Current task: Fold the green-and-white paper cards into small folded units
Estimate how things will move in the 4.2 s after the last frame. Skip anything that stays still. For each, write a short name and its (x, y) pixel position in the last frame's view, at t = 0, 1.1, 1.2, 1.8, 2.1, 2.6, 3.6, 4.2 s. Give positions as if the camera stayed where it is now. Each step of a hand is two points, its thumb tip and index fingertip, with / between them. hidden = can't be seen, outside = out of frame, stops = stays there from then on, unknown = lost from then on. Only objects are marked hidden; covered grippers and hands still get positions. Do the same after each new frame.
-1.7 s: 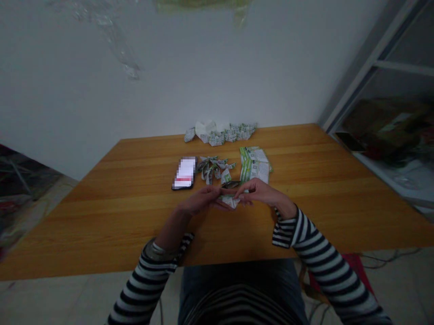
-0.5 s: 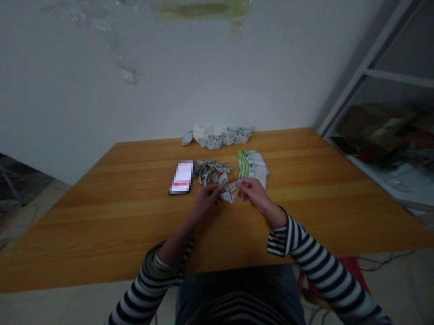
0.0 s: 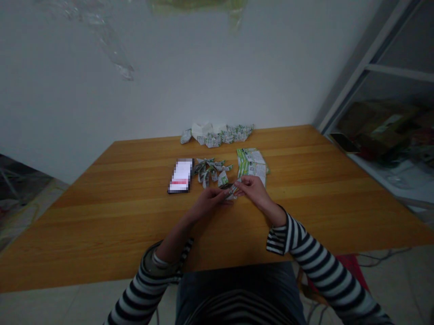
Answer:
folded green-and-white paper card: (231, 191) (231, 189) (231, 190) (229, 182) (227, 182) stops
left hand: (230, 192)/(232, 199) (226, 190)/(233, 193) (228, 190)/(233, 190) (225, 190)/(224, 181) (224, 186)/(224, 183) (218, 179)/(220, 177) (223, 185)/(223, 180) (217, 181)/(219, 181)
right hand: (234, 183)/(236, 186) (235, 188)/(229, 177) (235, 188)/(230, 178) (234, 183)/(235, 181) (233, 184)/(233, 183) (236, 178)/(236, 177) (231, 185)/(229, 183) (235, 180)/(230, 175)

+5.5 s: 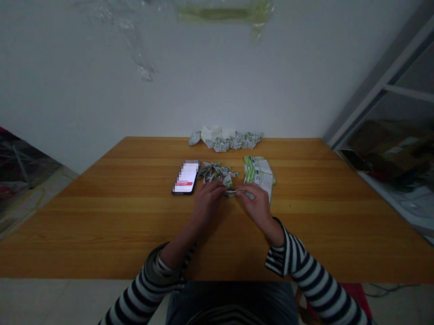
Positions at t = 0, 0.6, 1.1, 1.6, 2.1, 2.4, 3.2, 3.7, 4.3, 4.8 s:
folded green-and-white paper card: (231, 192) (235, 199) (237, 201) (229, 192) (226, 194) (227, 193) (231, 190) (229, 193) (227, 196) (228, 198)
left hand: (225, 193)/(229, 191) (237, 197)/(240, 201) (240, 206)/(244, 200) (228, 195)/(232, 190) (231, 194)/(233, 186) (232, 198)/(234, 185) (230, 200)/(231, 183) (229, 195)/(233, 184) (229, 189)/(229, 186) (227, 188)/(225, 195)
right hand: (238, 193)/(234, 192) (239, 191)/(238, 191) (238, 190)/(235, 188) (233, 192)/(232, 180) (230, 196)/(226, 192) (228, 198)/(228, 190) (230, 200)/(227, 206) (239, 194)/(232, 190) (231, 196)/(229, 194) (230, 196)/(233, 193)

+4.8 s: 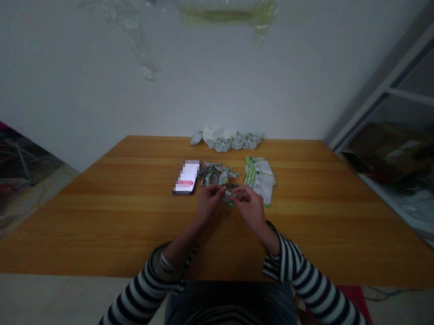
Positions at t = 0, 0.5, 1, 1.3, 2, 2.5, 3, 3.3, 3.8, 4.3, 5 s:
folded green-and-white paper card: (229, 198) (229, 191) (231, 189) (233, 196) (235, 198) (232, 200) (232, 195) (234, 196) (230, 209) (229, 204) (229, 205)
left hand: (228, 188)/(226, 195) (232, 191)/(230, 194) (229, 191)/(228, 185) (229, 199)/(230, 201) (231, 193)/(232, 186) (234, 195)/(230, 197) (231, 191)/(229, 202) (232, 194)/(234, 201) (226, 213)/(231, 208) (223, 209)/(226, 210) (220, 209)/(223, 209)
right hand: (231, 196)/(234, 193) (231, 195)/(232, 195) (234, 193)/(234, 196) (232, 203)/(230, 196) (240, 193)/(235, 196) (234, 195)/(232, 194) (237, 195)/(235, 194) (239, 193)/(237, 193) (234, 215)/(229, 210) (236, 209)/(232, 208) (235, 203)/(234, 207)

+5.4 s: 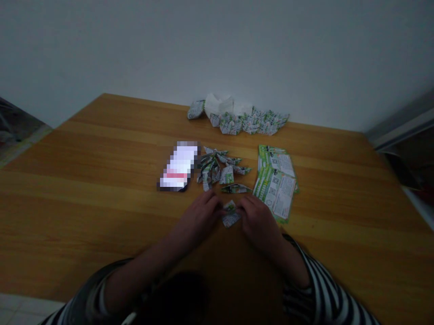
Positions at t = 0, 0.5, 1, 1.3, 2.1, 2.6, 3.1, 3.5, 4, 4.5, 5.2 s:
folded green-and-white paper card: (231, 213) (229, 213) (228, 213) (228, 214) (229, 214) (230, 213) (238, 208) (241, 202) (241, 204) (234, 209) (238, 203)
left hand: (221, 210)/(220, 212) (217, 211)/(223, 212) (218, 211)/(225, 212) (217, 207)/(219, 213) (217, 217)/(224, 211) (226, 222)/(227, 215) (230, 210)/(233, 212) (238, 203)/(239, 207) (236, 213)/(245, 207) (235, 208)/(236, 214) (233, 199)/(235, 205)
right hand: (241, 209)/(237, 213) (233, 213)/(234, 211) (232, 209)/(229, 214) (230, 203)/(229, 204) (231, 200)/(233, 199) (236, 227)/(225, 213) (246, 203)/(241, 205) (248, 201)/(245, 201) (248, 200)/(243, 203) (246, 207)/(234, 212) (244, 197)/(239, 204)

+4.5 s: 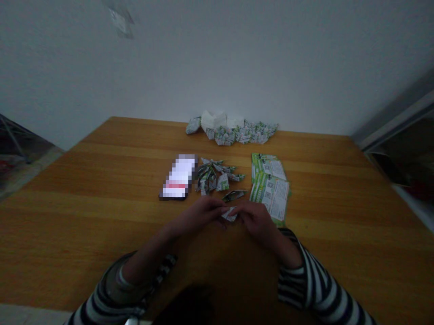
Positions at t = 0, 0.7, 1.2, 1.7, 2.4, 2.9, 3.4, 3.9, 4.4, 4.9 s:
folded green-and-white paper card: (230, 214) (233, 208) (232, 211) (235, 210) (230, 205) (235, 201) (230, 202) (232, 205) (235, 201) (234, 201)
left hand: (230, 212)/(232, 219) (229, 204)/(231, 211) (227, 207)/(228, 214) (233, 208)/(234, 217) (229, 217)/(234, 196) (233, 208)/(236, 186) (232, 200)/(230, 199) (228, 204)/(237, 199) (232, 207)/(239, 195) (225, 196)/(232, 191)
right hand: (241, 211)/(230, 217) (238, 202)/(234, 209) (237, 205)/(233, 213) (239, 206)/(235, 207) (229, 216)/(231, 192) (244, 205)/(238, 200) (236, 209)/(235, 196) (234, 208)/(230, 203) (237, 205)/(229, 197) (244, 199)/(238, 195)

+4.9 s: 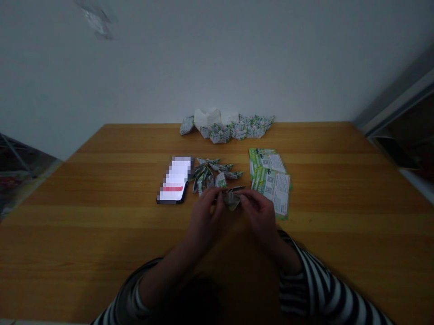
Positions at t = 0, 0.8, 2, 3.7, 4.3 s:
flat green-and-white paper card: (272, 191) (272, 191) (272, 191) hidden (249, 187)
left hand: (222, 196)/(229, 191) (223, 205)/(226, 207) (229, 198)/(233, 199) (206, 188)/(206, 179) (236, 208)/(225, 180)
right hand: (242, 197)/(236, 194) (236, 211)/(230, 200) (243, 196)/(243, 188) unknown

